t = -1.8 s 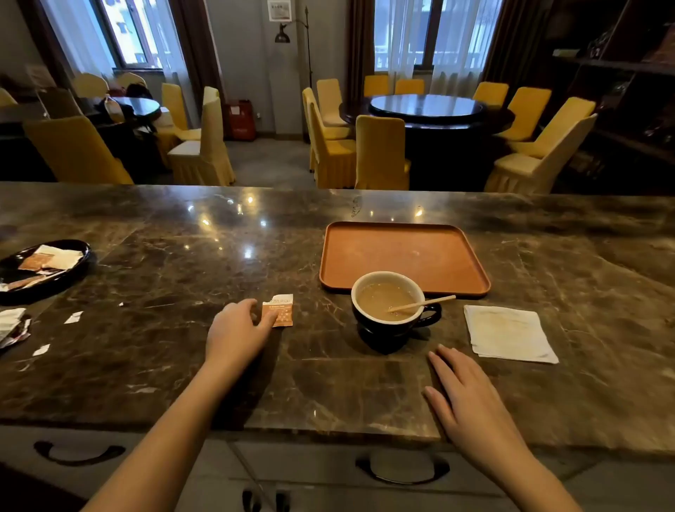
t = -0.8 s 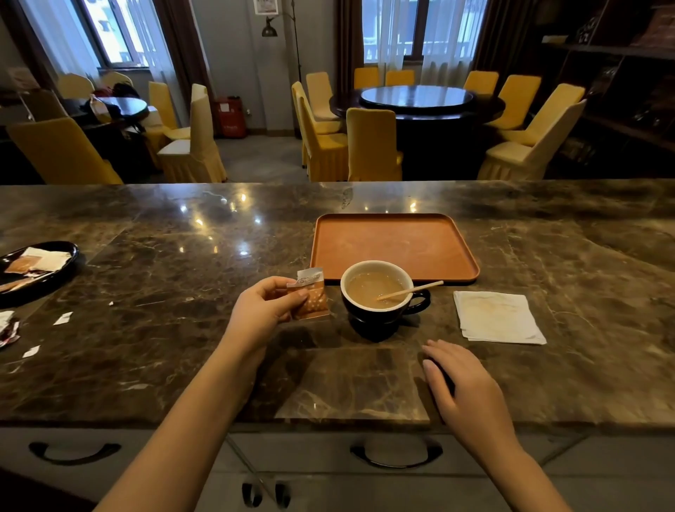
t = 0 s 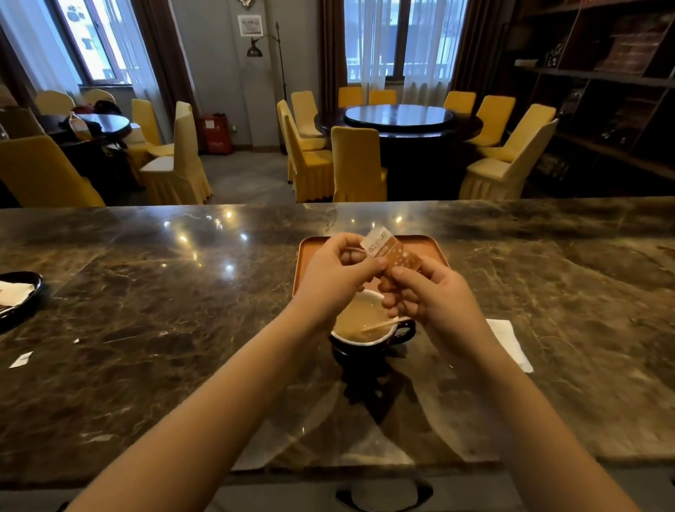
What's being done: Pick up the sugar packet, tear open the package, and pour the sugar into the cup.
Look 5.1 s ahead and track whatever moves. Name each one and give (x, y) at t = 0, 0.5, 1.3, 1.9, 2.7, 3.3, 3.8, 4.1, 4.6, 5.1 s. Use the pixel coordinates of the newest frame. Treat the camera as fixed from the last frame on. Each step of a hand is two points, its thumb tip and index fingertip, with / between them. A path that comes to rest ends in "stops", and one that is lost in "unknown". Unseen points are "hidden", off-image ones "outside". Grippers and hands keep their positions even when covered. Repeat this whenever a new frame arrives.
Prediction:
orange and white sugar packet: (390, 257) (384, 261) (367, 273) (365, 278) (367, 276) (367, 276) (368, 275) (368, 276) (368, 274) (371, 265)
left hand: (384, 260)/(378, 243) (379, 264)/(381, 254) (365, 282)/(365, 276) (365, 285)/(361, 277) (366, 284)/(364, 274) (366, 284)/(363, 275) (367, 283)/(363, 273) (365, 284)/(363, 273) (368, 285)/(368, 272) (364, 265)/(365, 256)
right hand: (391, 269)/(379, 265) (392, 266)/(387, 271) (372, 275)/(371, 281) (370, 279)/(367, 283) (370, 277)/(367, 279) (371, 277)/(369, 280) (373, 275)/(370, 278) (372, 277)/(369, 279) (375, 274)/(370, 275) (378, 271)/(375, 272)

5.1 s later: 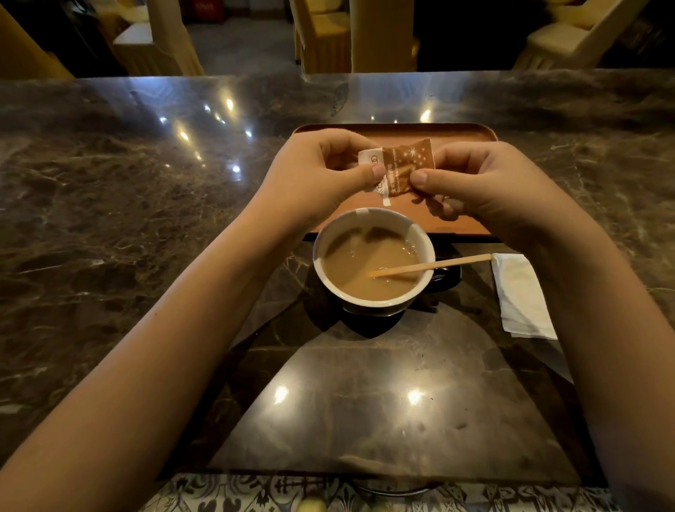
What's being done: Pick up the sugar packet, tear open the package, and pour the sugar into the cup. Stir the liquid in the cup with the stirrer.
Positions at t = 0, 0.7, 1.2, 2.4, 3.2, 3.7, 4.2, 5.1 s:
orange and white sugar packet: (398, 168) (414, 132) (370, 175) (212, 291) (200, 282) stops
wooden stirrer: (431, 265) (431, 265) (431, 265) (431, 265) (391, 257) (403, 268) (449, 260) (436, 261)
left hand: (385, 167)/(388, 152) (388, 144)/(390, 130) (342, 154)/(349, 149) (202, 278)/(209, 270) (182, 266)/(182, 255) (298, 273)/(278, 219) (301, 278)/(278, 231) (301, 278)/(278, 230)
right hand: (410, 179)/(405, 181) (419, 152)/(407, 138) (388, 148)/(384, 150) (457, 240)/(460, 217) (426, 222)/(402, 232) (422, 223)/(407, 248) (477, 219)/(449, 236) (455, 221)/(430, 241)

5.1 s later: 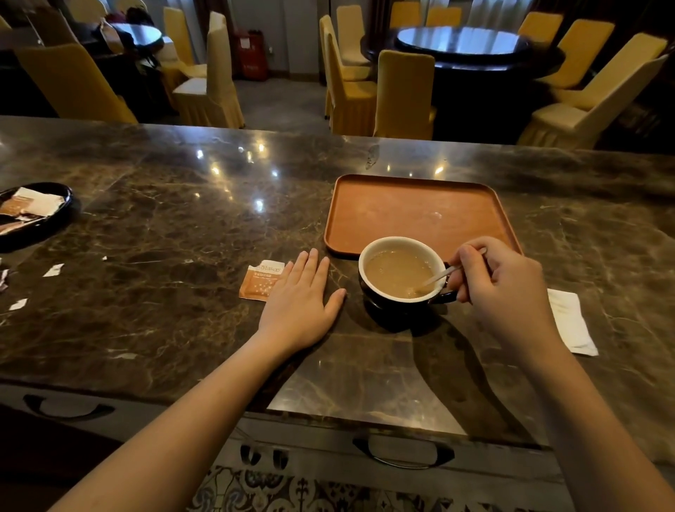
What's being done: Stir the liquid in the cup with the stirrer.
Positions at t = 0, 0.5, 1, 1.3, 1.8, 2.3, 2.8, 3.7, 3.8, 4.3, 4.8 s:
wooden stirrer: (447, 272) (429, 260) (454, 272) (453, 258) (426, 269) (456, 261) (428, 268) (458, 259) (462, 260) (472, 271) (488, 273)
right hand: (461, 246)/(444, 258) (444, 241)/(429, 247) (462, 244)/(447, 260) (468, 236)/(452, 244) (440, 247)/(424, 258) (467, 235)/(454, 245) (441, 248)/(425, 258) (469, 247)/(459, 252) (481, 247)/(468, 255) (494, 259)/(477, 264) (517, 255)/(495, 259)

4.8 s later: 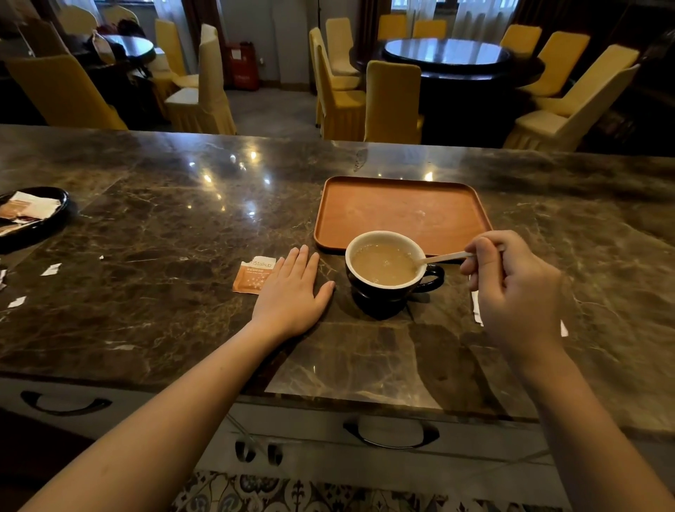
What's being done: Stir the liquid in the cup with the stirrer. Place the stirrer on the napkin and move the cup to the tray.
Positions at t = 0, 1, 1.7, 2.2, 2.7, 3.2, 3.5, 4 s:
wooden stirrer: (459, 255) (550, 292) (502, 327) (521, 329) (505, 337) (506, 347) stops
right hand: (484, 239)/(467, 244) (588, 301)/(570, 285) (515, 333)/(522, 335) (537, 335)/(541, 346) (507, 342)/(522, 345) (439, 262)/(429, 254) (429, 263)/(420, 275) (427, 262)/(428, 286)

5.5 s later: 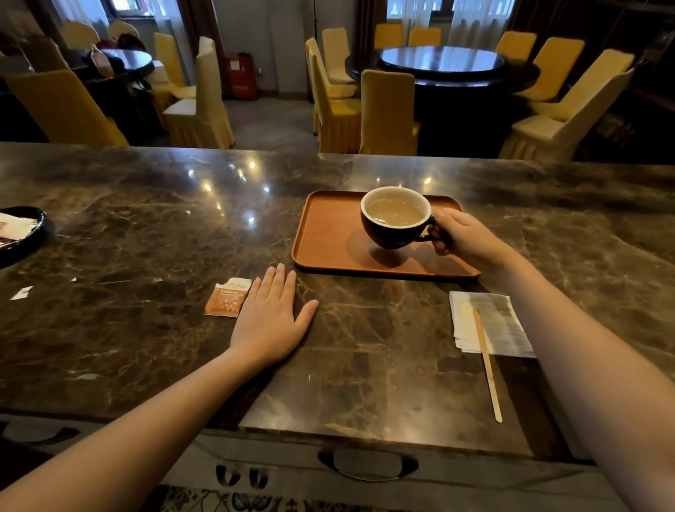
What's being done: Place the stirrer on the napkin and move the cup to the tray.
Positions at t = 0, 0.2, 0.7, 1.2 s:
black cup with white rim: (395, 216) (391, 216) (381, 211) (382, 212)
right hand: (429, 211)/(421, 227) (425, 210)/(416, 225) (411, 204)/(408, 220) (412, 213)/(410, 219)

